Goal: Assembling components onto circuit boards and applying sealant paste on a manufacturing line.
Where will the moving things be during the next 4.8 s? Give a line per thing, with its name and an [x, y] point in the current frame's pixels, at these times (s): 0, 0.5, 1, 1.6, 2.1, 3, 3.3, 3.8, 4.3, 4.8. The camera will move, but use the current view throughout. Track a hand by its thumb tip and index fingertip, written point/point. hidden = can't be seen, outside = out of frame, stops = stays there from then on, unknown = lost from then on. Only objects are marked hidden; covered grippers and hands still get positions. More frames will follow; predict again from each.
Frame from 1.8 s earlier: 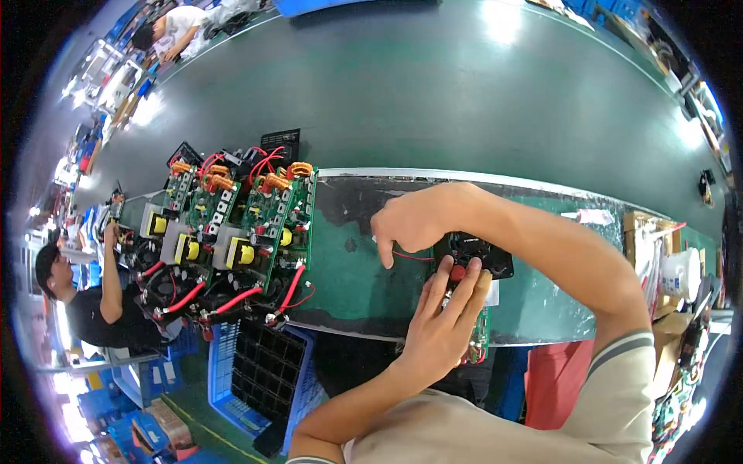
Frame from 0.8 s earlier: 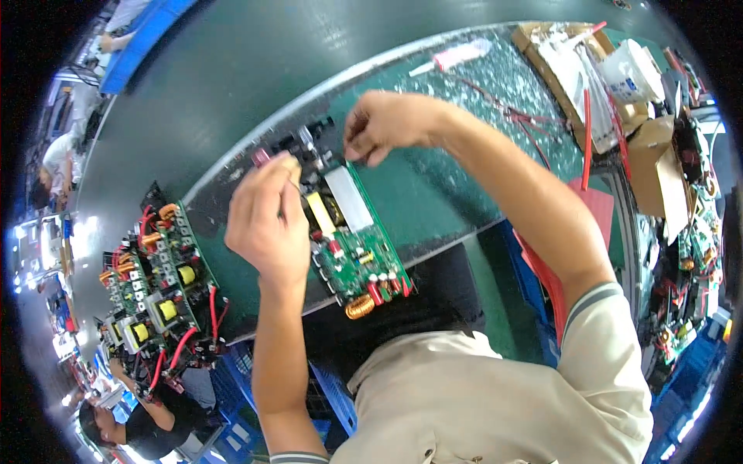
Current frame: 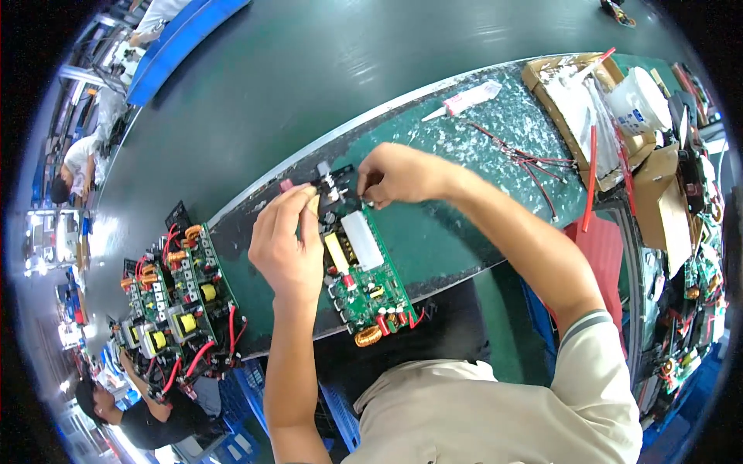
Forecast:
black fan panel with red terminal: [323, 186] [331, 184] [326, 189] [325, 187] [326, 186] [320, 188] [321, 187] [313, 196] [314, 201] [313, 192]
left hand: [307, 202]/[308, 190] [362, 246]/[353, 184] [345, 258]/[343, 195] [341, 255]/[340, 197] [352, 235]/[348, 189] [342, 251]/[337, 197] [342, 252]/[337, 196] [334, 251]/[335, 200] [342, 252]/[338, 207] [333, 245]/[333, 196]
right hand: [370, 200]/[366, 198] [361, 195]/[354, 193] [355, 202]/[349, 199] [348, 202]/[349, 200] [361, 200]/[358, 198] [361, 206]/[355, 201] [360, 206]/[353, 200] [358, 206]/[355, 201] [358, 204]/[354, 201] [348, 204]/[343, 199]

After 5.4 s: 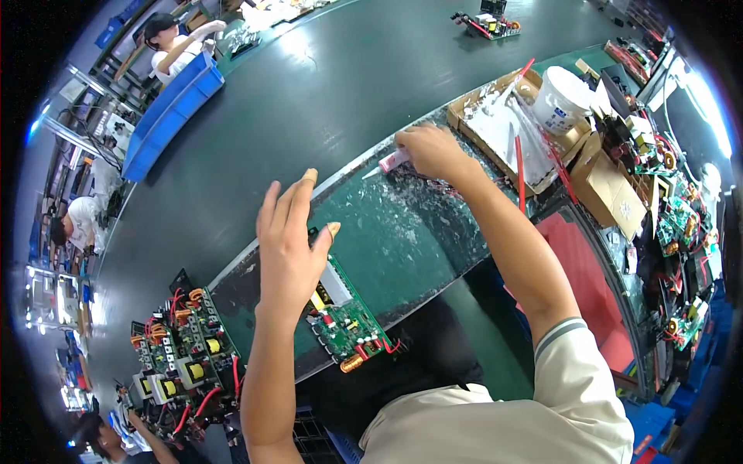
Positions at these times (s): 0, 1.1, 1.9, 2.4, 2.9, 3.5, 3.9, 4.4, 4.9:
green circuit board: [340, 311] [340, 311] [340, 311] [340, 311] [340, 311] [322, 310] [321, 328] [305, 305] [305, 305]
black fan panel with red terminal: hidden [296, 246] [296, 246] [296, 246] [296, 246] [257, 266] [254, 338] [237, 323] [237, 323]
black socket panel: hidden hidden hidden hidden hidden hidden [415, 347] [418, 340] [389, 204]
white and pink sealant tube: [397, 159] [385, 220] [367, 257] [366, 258] [366, 258] [419, 180] [426, 155] stops
left hand: [327, 228]/[317, 173] [405, 380]/[397, 356] [316, 290]/[308, 256] [324, 291]/[307, 257] [324, 291]/[308, 256] [266, 269]/[265, 256] [256, 339]/[240, 318] [340, 367]/[336, 355] [378, 338]/[368, 321]
right hand: [417, 154]/[403, 147] [402, 207]/[382, 206] [374, 252]/[364, 247] [373, 252]/[363, 248] [373, 253]/[364, 248] [435, 164]/[425, 169] [437, 227]/[452, 214] [433, 343]/[429, 323] [435, 166]/[435, 150]

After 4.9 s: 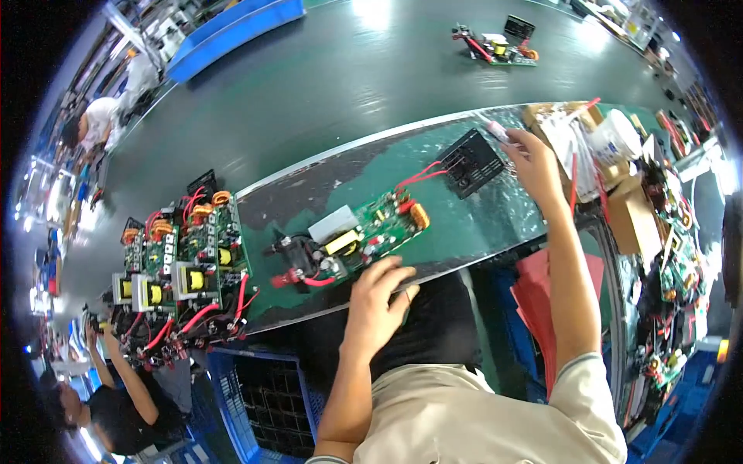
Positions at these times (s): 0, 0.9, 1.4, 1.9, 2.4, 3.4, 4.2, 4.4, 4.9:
thin red and black connector wire: hidden hidden [405, 220] [393, 235] [370, 228] [347, 231] [344, 213] [342, 212] [351, 215]
left hand: [412, 289]/[406, 269] [320, 287]/[317, 273] [371, 276]/[361, 248] [352, 275]/[333, 250] [367, 288]/[352, 249] [362, 275]/[341, 243] [347, 217]/[349, 208] stops
right hand: [504, 146]/[506, 134] [545, 146]/[545, 144] [426, 199]/[425, 197] [369, 258]/[364, 250] [362, 228]/[358, 221] [357, 234]/[355, 228] [349, 212]/[351, 197] [373, 210]/[369, 206] [369, 209]/[363, 214]

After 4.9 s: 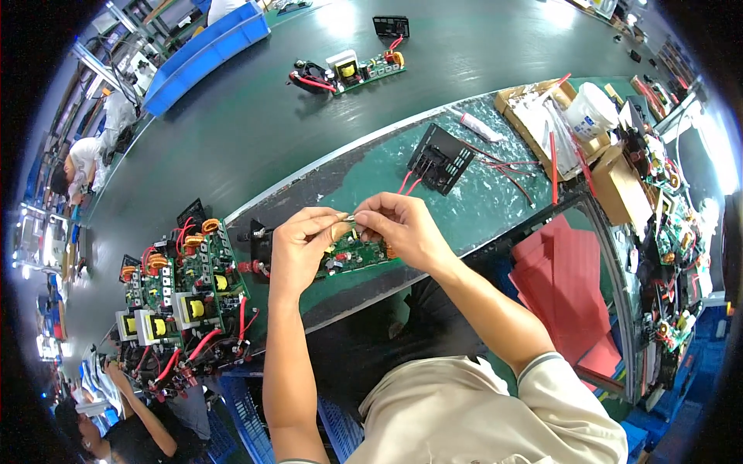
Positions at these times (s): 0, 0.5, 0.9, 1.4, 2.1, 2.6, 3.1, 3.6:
green circuit board: [345, 249] [345, 249] [345, 249] [329, 223] [346, 213] stops
black socket panel: [441, 159] [441, 159] [439, 163] [442, 158] [404, 161] [385, 157] [376, 165] [391, 165]
thin red and black connector wire: [342, 222] [349, 218] [348, 235] [385, 209] [376, 194] [372, 187] [370, 193] [368, 199]
left hand: [342, 228]/[344, 216] [351, 226]/[352, 213] [358, 237]/[358, 226] [395, 207]/[393, 191] [383, 197]/[383, 188] [372, 193]/[374, 181] [371, 192]/[373, 182] [366, 197]/[370, 179]
right hand: [360, 214]/[355, 220] [363, 213]/[361, 214] [434, 137]/[443, 114] [448, 177]/[446, 161] [410, 170]/[406, 167] [395, 188]/[393, 174] [399, 196]/[394, 165] [408, 199]/[422, 204]

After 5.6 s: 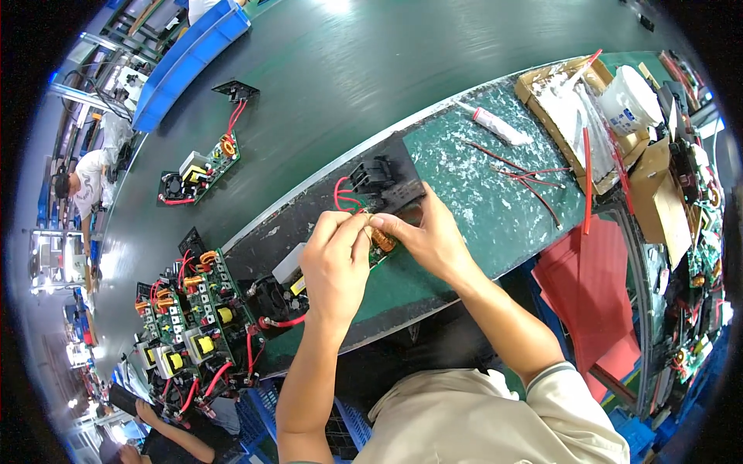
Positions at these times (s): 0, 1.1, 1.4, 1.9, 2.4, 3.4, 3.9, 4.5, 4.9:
green circuit board: [329, 260] [329, 260] [329, 260] [329, 260] [329, 260] [330, 275] [339, 263] [335, 272] [335, 272]
black socket panel: [385, 176] [373, 165] [360, 164] [358, 168] [368, 163] [381, 184] stops
thin red and black connector wire: hidden hidden hidden hidden [347, 210] [343, 235] stops
left hand: [367, 231]/[366, 218] [347, 213]/[350, 196] [346, 212]/[350, 197] [351, 213]/[353, 199] [354, 221]/[339, 190] [366, 296]/[314, 246] [360, 289]/[315, 243] [373, 353]/[353, 334] [397, 363]/[389, 349]
right hand: [380, 215]/[392, 191] [375, 202]/[386, 184] [381, 202]/[377, 182] [382, 211]/[377, 181] [382, 196]/[392, 194] [387, 288]/[367, 234] [385, 288]/[371, 237] [511, 135]/[522, 99] [607, 169]/[594, 127]

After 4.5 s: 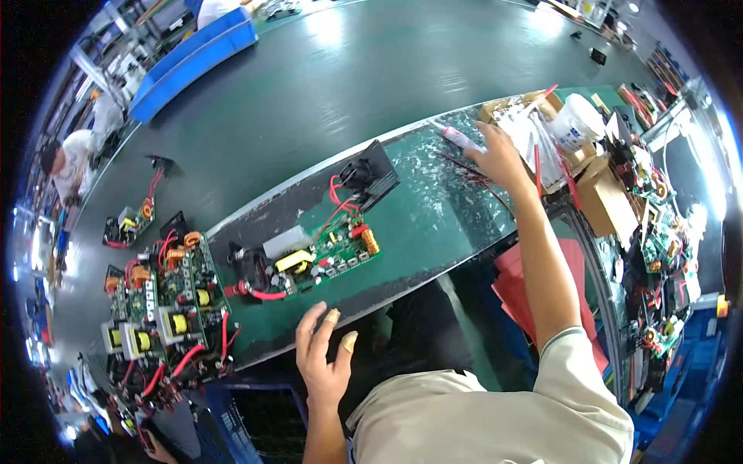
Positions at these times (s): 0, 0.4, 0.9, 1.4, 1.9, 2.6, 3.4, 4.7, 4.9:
long red brush: [537, 169] [537, 169] [566, 162] [563, 167] [574, 153] [436, 269] [396, 287] [385, 280] [362, 281]
left hand: [351, 334]/[333, 313] [373, 349]/[364, 334] [296, 304]/[281, 289] [293, 301]/[279, 287] [295, 304]/[284, 291] [341, 292]/[295, 261] stops
right hand: [469, 151]/[479, 122] [552, 175]/[540, 142] [545, 150]/[548, 142] [540, 158]/[539, 152] [553, 146]/[555, 152] [411, 257]/[407, 247] [373, 265]/[368, 258] [369, 268]/[360, 261] [352, 267]/[341, 262]

